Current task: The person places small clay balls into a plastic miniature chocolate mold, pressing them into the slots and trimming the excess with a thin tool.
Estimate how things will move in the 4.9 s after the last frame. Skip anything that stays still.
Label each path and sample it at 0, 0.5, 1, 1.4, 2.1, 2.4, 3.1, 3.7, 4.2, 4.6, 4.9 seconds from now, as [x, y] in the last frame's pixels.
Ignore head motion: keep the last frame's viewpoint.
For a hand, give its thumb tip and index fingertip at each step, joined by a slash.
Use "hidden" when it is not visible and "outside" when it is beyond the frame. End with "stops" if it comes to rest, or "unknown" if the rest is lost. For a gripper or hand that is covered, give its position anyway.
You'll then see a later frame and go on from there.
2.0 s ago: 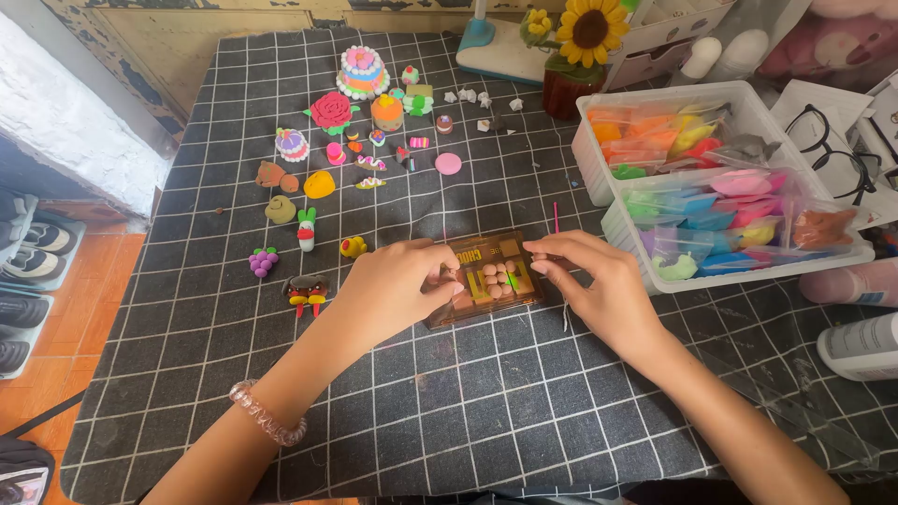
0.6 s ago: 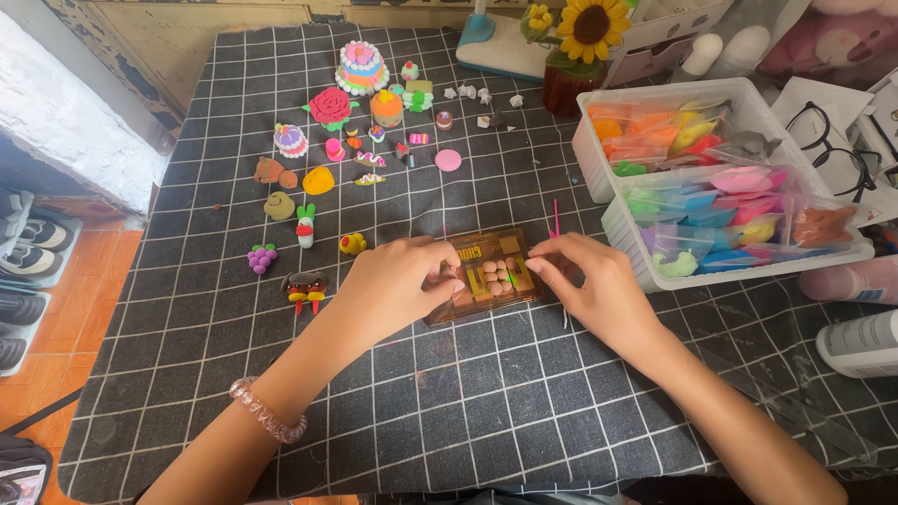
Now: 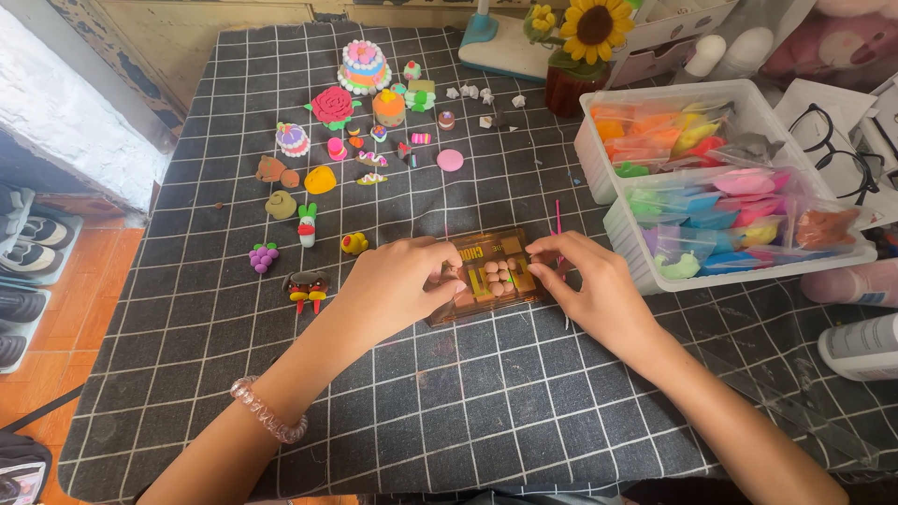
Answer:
small brown clay ball: hidden hidden hidden hidden [534, 262] [529, 267] [527, 268] [512, 265] stops
left hand: [453, 286]/[450, 279] [454, 287]/[452, 279] [453, 288]/[452, 279] [454, 289]/[451, 280] [455, 289]/[453, 278] [454, 289]/[454, 279] [454, 291]/[457, 275] [455, 292]/[459, 269] [456, 291]/[464, 261] [455, 292]/[463, 263] [454, 289]/[451, 279]
right hand: [537, 264]/[531, 253] [541, 255]/[526, 250] [534, 262]/[529, 262] [533, 263]/[527, 260] [534, 268]/[528, 257] [528, 275]/[522, 261] [530, 277]/[524, 255] [523, 276]/[512, 268] [526, 274]/[510, 269] [535, 272]/[510, 261] [549, 279]/[518, 278]

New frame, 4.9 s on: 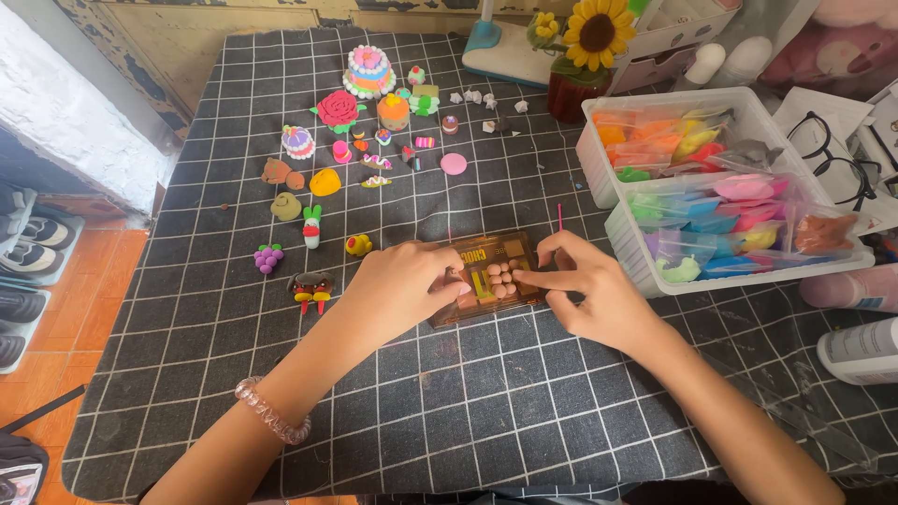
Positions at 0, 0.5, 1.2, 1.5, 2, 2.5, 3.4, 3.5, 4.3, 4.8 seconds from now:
small brown clay ball: [515, 265] [518, 279] [522, 301] [519, 286] [513, 265] [513, 265] [513, 265] hidden hidden hidden
left hand: [457, 290]/[455, 281] [484, 293]/[483, 274] [513, 299]/[514, 309] [490, 284]/[482, 290] [464, 282]/[461, 282] [471, 299]/[464, 275] [474, 284]/[473, 270] [483, 281]/[488, 279] [467, 235]/[489, 259] [481, 259]/[496, 258]
right hand: [551, 281]/[521, 280] [526, 286]/[509, 265] [525, 316]/[517, 308] [552, 281]/[539, 313] [559, 248]/[540, 244] [538, 279]/[546, 261] [532, 278]/[526, 266] [530, 286]/[524, 268] [592, 282]/[577, 274] [606, 246]/[588, 232]

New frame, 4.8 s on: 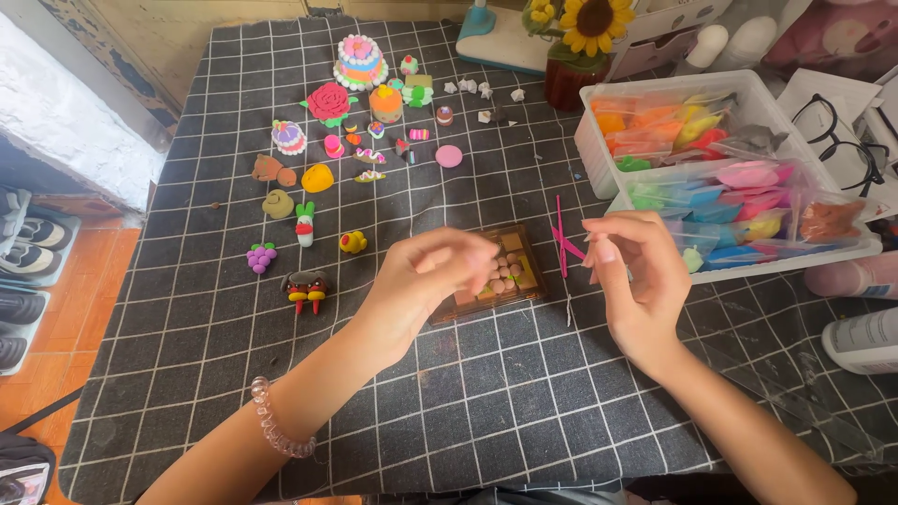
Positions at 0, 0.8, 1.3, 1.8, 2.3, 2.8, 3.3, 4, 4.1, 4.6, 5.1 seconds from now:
left hand: [477, 255]/[493, 254] [509, 319]/[512, 291] [489, 269]/[513, 300] [482, 268]/[500, 295] [510, 293]/[533, 275] [516, 329]/[524, 299] [505, 305]/[513, 307] [506, 298]/[528, 271] [507, 294]/[529, 273] [506, 296]/[521, 279] [497, 267]/[530, 245]
right hand: [606, 239]/[588, 225] [588, 241]/[574, 225] [584, 242]/[570, 224] [580, 243]/[566, 226] [573, 247]/[562, 226] [573, 247]/[560, 225] [573, 247]/[559, 228] [567, 248]/[553, 227] stops

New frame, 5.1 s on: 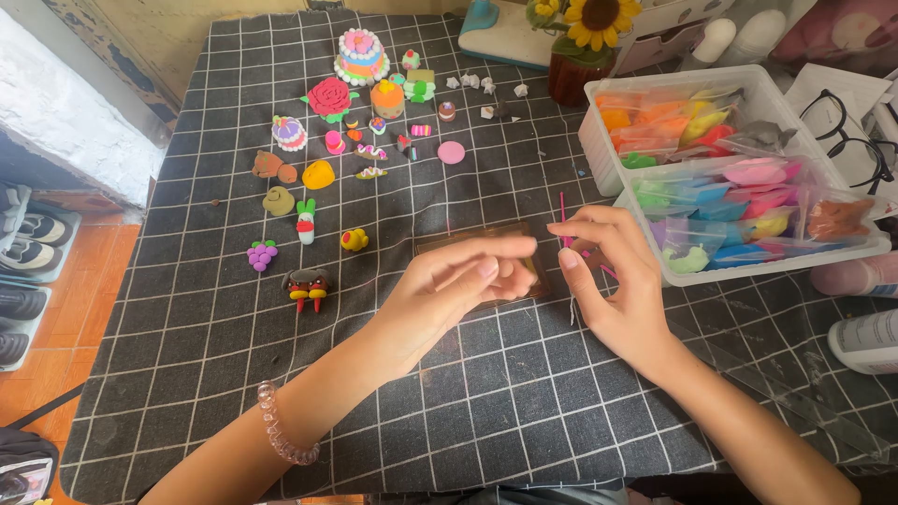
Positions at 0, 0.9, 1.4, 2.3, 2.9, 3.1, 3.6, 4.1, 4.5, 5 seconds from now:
left hand: [501, 266]/[535, 244] [486, 259]/[507, 273] [510, 282]/[526, 264] [507, 276]/[518, 263] [498, 260]/[518, 251] [497, 268]/[506, 260] [508, 271]/[518, 261] [522, 298]/[529, 260] [524, 297]/[535, 258] [482, 272]/[491, 238]
right hand: [568, 247]/[554, 227] [568, 247]/[555, 226] [566, 249]/[552, 226] [562, 252]/[549, 230] [565, 248]/[550, 226] [566, 248]/[551, 228] [565, 251]/[552, 229] [536, 297]/[535, 269] [532, 296]/[525, 287] [539, 276]/[530, 271]

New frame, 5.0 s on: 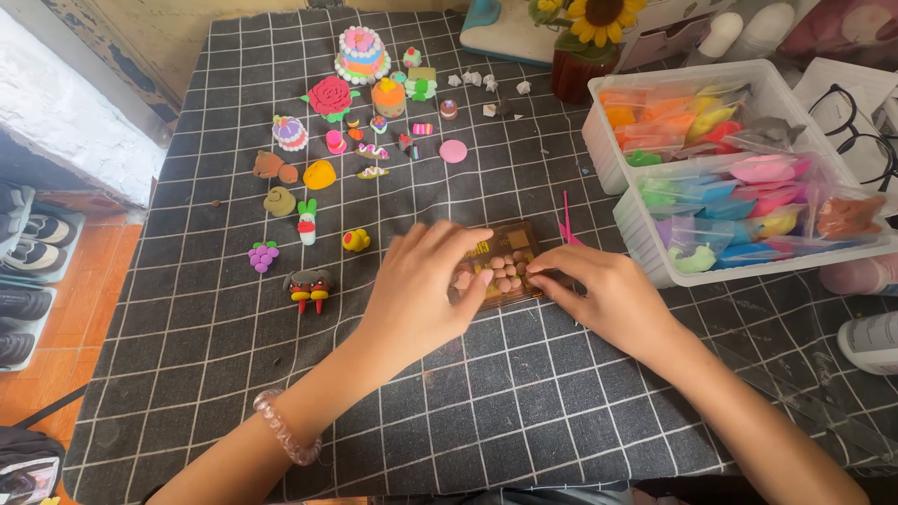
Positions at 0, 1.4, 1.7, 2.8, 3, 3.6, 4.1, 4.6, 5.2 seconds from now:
left hand: [481, 274]/[491, 239] [468, 280]/[466, 269] [467, 281]/[464, 273] [482, 282]/[475, 265] [491, 294]/[491, 252] [498, 299]/[498, 278] [484, 278]/[486, 242] [475, 277]/[485, 241] [476, 277]/[488, 241]
right hand: [539, 278]/[531, 272] [505, 316]/[503, 249] [493, 335]/[488, 265] [525, 260]/[514, 258] [523, 267]/[511, 258] [521, 290]/[508, 270] [512, 271]/[499, 265] [510, 310]/[500, 260] [491, 346]/[483, 269]

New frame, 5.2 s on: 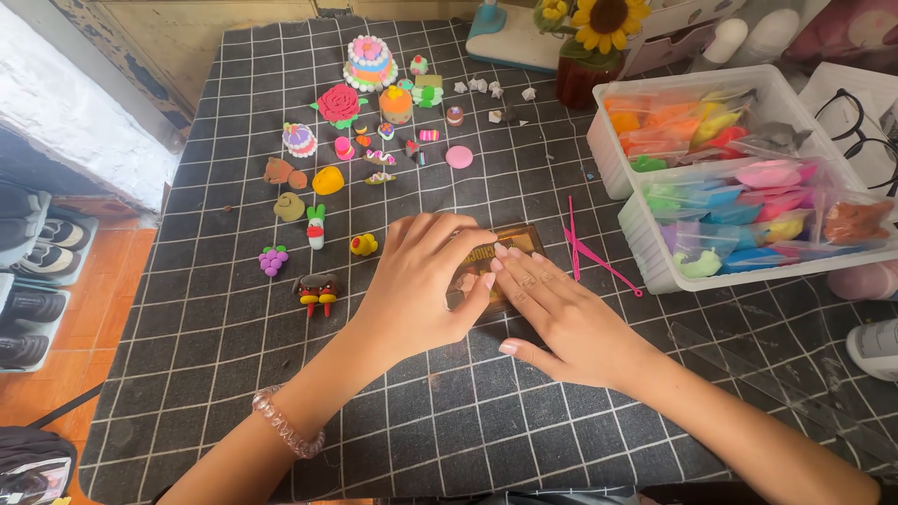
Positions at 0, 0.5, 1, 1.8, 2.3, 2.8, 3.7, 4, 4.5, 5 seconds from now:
clear plastic ruler: [768, 372] [768, 372] [768, 372] [768, 372] [768, 380] [743, 352] [551, 313] stops
left hand: [484, 279]/[495, 243] [483, 277]/[496, 243] [482, 273]/[497, 246] [509, 292]/[502, 254] [514, 299]/[506, 261] [514, 305]/[492, 262] [474, 280]/[502, 250] [475, 282]/[494, 261] [477, 286]/[495, 263] [476, 286]/[500, 255]
right hand: [498, 347]/[491, 271] [522, 310]/[512, 243] [521, 295]/[494, 255] [807, 429]/[835, 391] [822, 438]/[822, 419] [826, 435]/[824, 371] [592, 383]/[576, 335] [587, 384]/[571, 336] [583, 383]/[569, 337] [593, 379]/[578, 338]

